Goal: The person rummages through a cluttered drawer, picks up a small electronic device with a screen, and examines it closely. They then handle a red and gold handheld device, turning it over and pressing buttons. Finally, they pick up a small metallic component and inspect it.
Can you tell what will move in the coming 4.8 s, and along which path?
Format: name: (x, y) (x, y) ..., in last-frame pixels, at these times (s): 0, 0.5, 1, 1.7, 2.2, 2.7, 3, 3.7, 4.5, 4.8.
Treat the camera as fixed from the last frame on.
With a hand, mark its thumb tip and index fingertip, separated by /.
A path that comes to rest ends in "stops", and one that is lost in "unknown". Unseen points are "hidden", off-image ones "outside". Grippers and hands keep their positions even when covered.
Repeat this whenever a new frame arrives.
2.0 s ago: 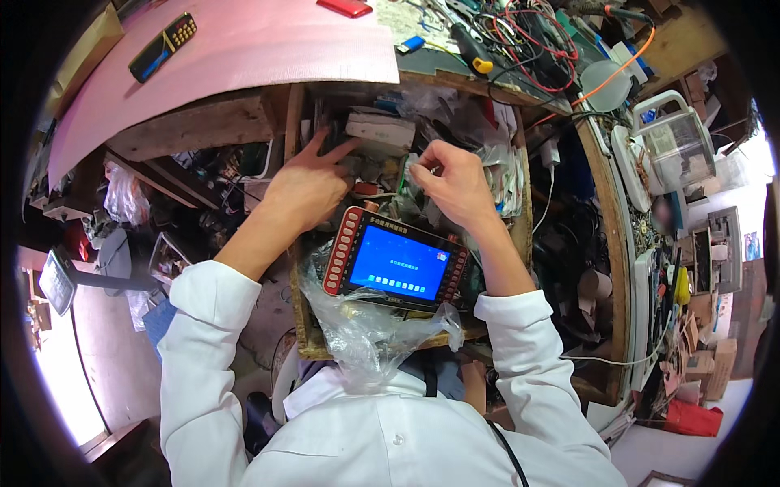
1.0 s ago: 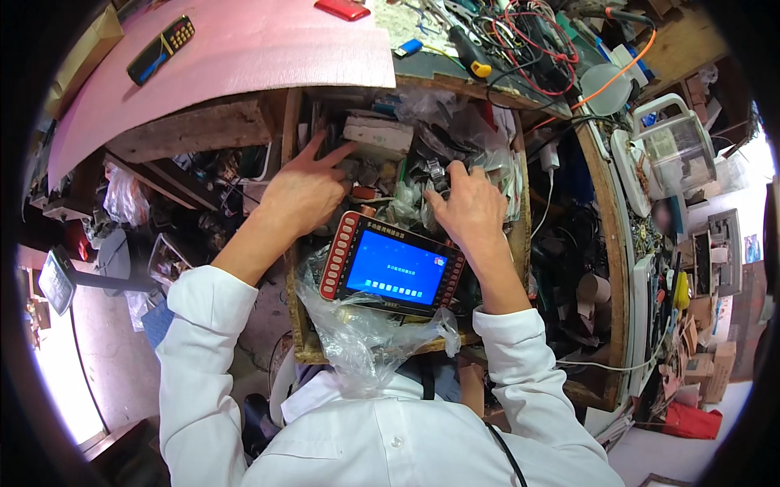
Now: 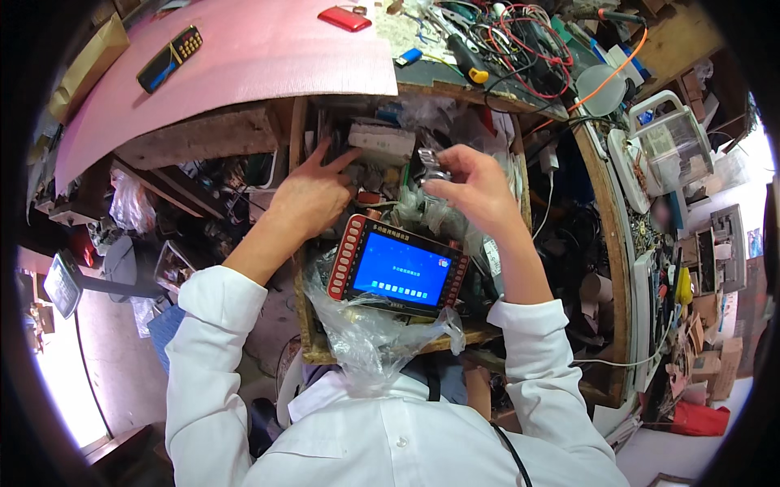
left hand: (337, 204)/(337, 197) (339, 203)/(339, 198) (337, 199)/(341, 194) (341, 200)/(360, 190) (346, 201)/(360, 190) (344, 201)/(358, 193) (344, 200)/(357, 192) (344, 199)/(352, 192) (343, 200)/(353, 193) (338, 197)/(345, 190)
right hand: (429, 188)/(435, 169) (365, 182)/(367, 168) (379, 165)/(374, 156) (449, 181)/(446, 164) (442, 172)/(440, 160) (394, 187)/(396, 188) (384, 180)/(385, 183) (391, 179)/(389, 176) (382, 173)/(377, 155) (366, 180)/(370, 177)

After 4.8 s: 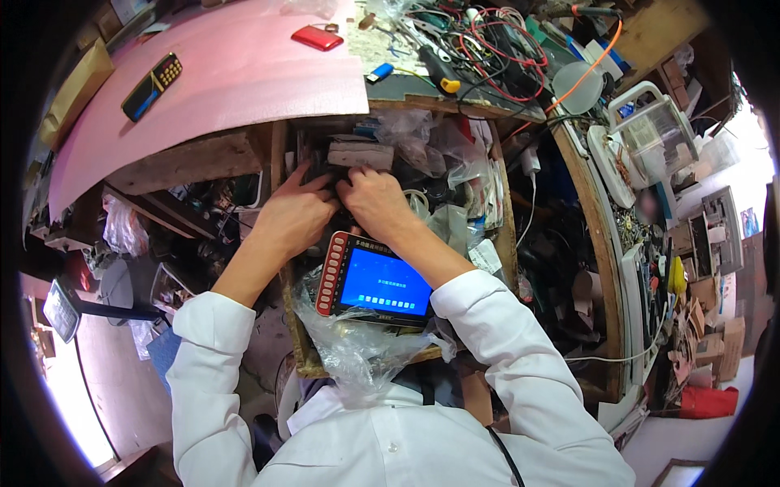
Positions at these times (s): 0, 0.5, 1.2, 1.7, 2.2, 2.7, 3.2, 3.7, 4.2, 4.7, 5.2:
small bag of dark components: hidden hidden (411, 165) (431, 146) (436, 144) hidden hidden hidden hidden hidden hidden
left hand: (322, 215)/(328, 208) (322, 214)/(326, 210) (323, 215)/(326, 208) (323, 216)/(326, 208) (323, 214)/(326, 207) (324, 212)/(325, 208) (321, 216)/(325, 207) (323, 212)/(323, 209) (322, 216)/(326, 207) (322, 217)/(328, 208) (346, 224)/(350, 212)
right hand: (347, 197)/(351, 193) (424, 165)/(426, 146) (425, 176)/(414, 159) (438, 146)/(431, 132) (440, 140)/(436, 127) (432, 174)/(432, 162) (417, 220)/(416, 198) (445, 204)/(428, 193) (394, 190)/(380, 183) (375, 191)/(370, 183) (399, 233)/(380, 221)

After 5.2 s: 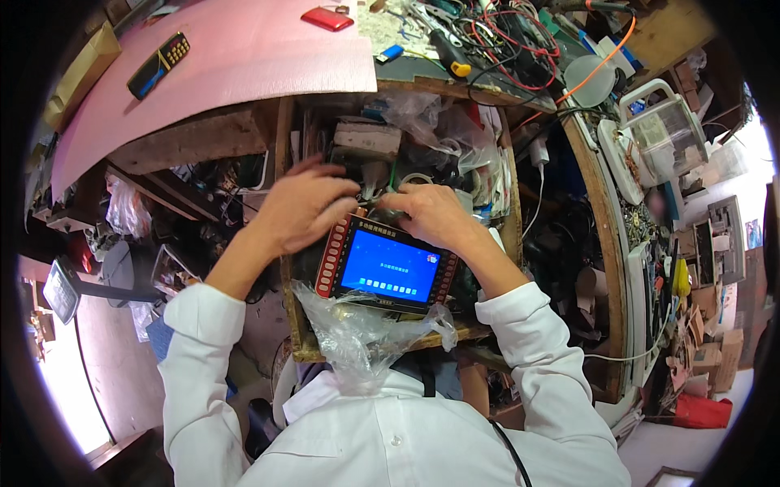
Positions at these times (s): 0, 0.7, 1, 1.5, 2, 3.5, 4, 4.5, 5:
red portable video player with blue screen: (386, 263) (387, 274) stops
small crinkled clear bag: (385, 205) (403, 203) (409, 188) (373, 157) (365, 173) (369, 175) (369, 175) hidden hidden
small clear bag with metal parts: hidden hidden hidden hidden hidden (416, 223) (445, 190) (386, 182) (365, 197)
left hand: (350, 206)/(354, 193) (347, 261)/(350, 245) stops
right hand: (403, 217)/(384, 205) (416, 194)/(407, 180) (430, 181)/(416, 168) (392, 147)/(378, 134) (380, 169)/(377, 166) (423, 210)/(418, 207) (453, 162)/(452, 181) (397, 168)/(397, 173) (391, 197)/(382, 189)

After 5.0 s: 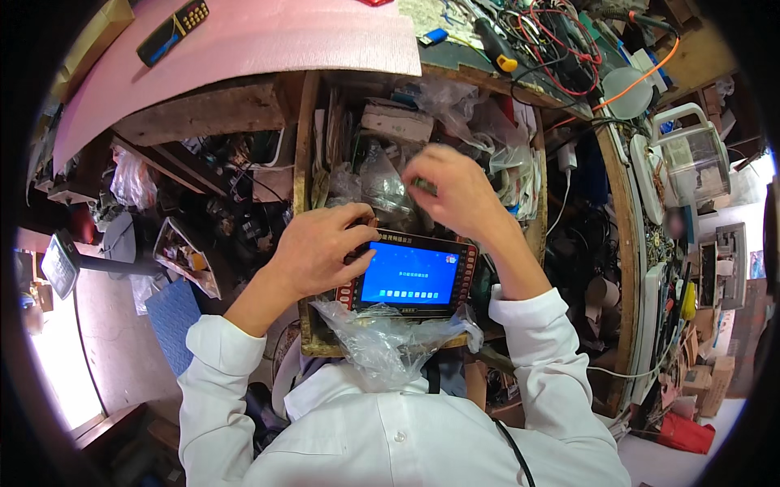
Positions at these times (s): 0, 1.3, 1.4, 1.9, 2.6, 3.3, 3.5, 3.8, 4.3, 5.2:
coiled grey cable: hidden (449, 217) (456, 206) (386, 153) (379, 168) stops
right hand: (418, 188)/(409, 179) (462, 211)/(459, 191) (471, 201)/(464, 188) (399, 145)/(398, 131) (391, 153)/(383, 138) (437, 213)/(430, 195) (421, 220)/(425, 199) (431, 202)/(441, 196) (453, 194)/(452, 189) (429, 210)/(435, 202)

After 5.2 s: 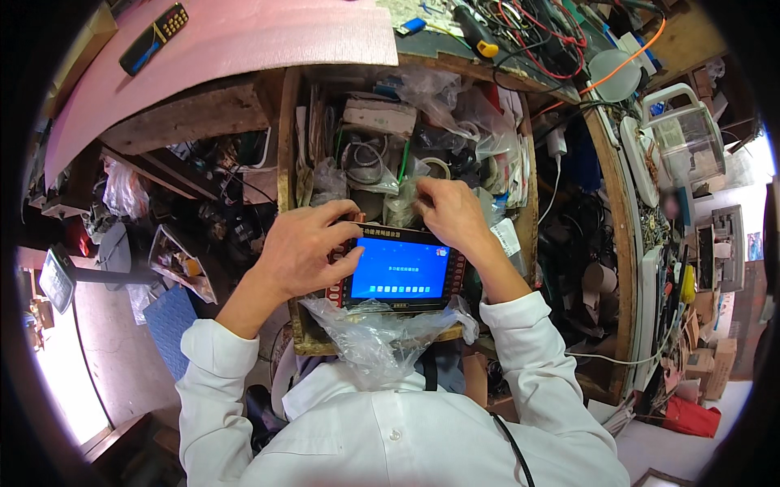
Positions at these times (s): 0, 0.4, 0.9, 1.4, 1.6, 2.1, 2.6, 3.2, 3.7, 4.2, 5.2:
small translucent zip bag: (412, 195) (408, 200) (421, 190) (429, 150) (400, 130) (389, 150) (392, 156) (406, 147) (388, 151) (397, 153) (401, 150)
left hand: (359, 252)/(354, 236) (359, 253)/(354, 235) (359, 252)/(355, 234) (360, 251)/(355, 236) (359, 249)/(354, 235) (358, 250)/(355, 235) (306, 200)/(310, 170) (323, 207)/(328, 190) (308, 203)/(320, 181) (306, 246)/(306, 232) (347, 258)/(341, 235)
right hand: (417, 203)/(424, 194) (427, 192)/(434, 187) (426, 199)/(428, 192) (443, 149)/(446, 142) (417, 136)/(415, 122) (407, 167)/(399, 154) (397, 161)/(392, 144) (427, 145)/(408, 127) (390, 154)/(390, 144) (392, 164)/(396, 141) (435, 240)/(440, 228)

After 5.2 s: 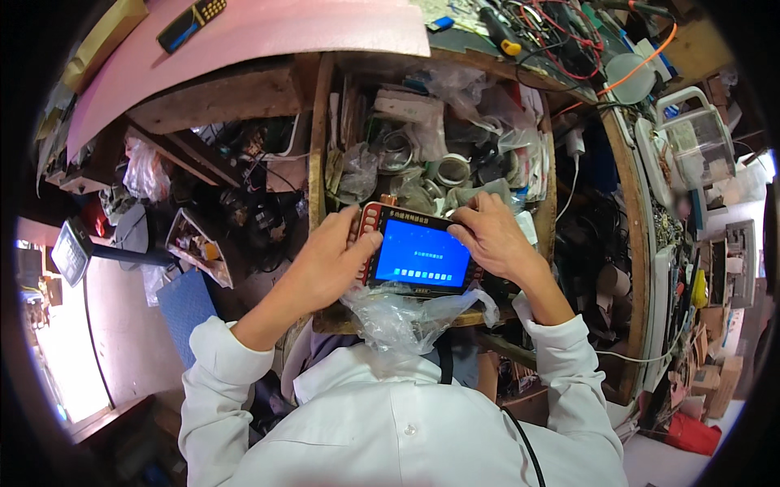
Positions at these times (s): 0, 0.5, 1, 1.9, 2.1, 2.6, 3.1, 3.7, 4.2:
red portable video player with blue screen: (418, 251) (442, 290) (451, 314) (452, 309) stops
large crumpled clear plastic bag: (405, 319) (409, 254) (397, 263) stops
greyish plastic parts bag: (478, 197) (478, 197) (478, 197) (473, 191) (426, 148) (391, 122) (395, 150) hidden hidden
left hand: (373, 237)/(367, 217) (422, 320)/(406, 262) (425, 365)/(431, 308) (421, 356)/(427, 302) (420, 356)/(426, 303) (423, 351)/(426, 300) stops
right hand: (456, 229)/(461, 218) (482, 308)/(495, 284) (459, 259)/(442, 217) (486, 199)/(487, 177) (437, 144)/(439, 124) (402, 116)/(401, 104) (395, 151)/(403, 137) (393, 161)/(394, 153) (389, 164)/(394, 156)

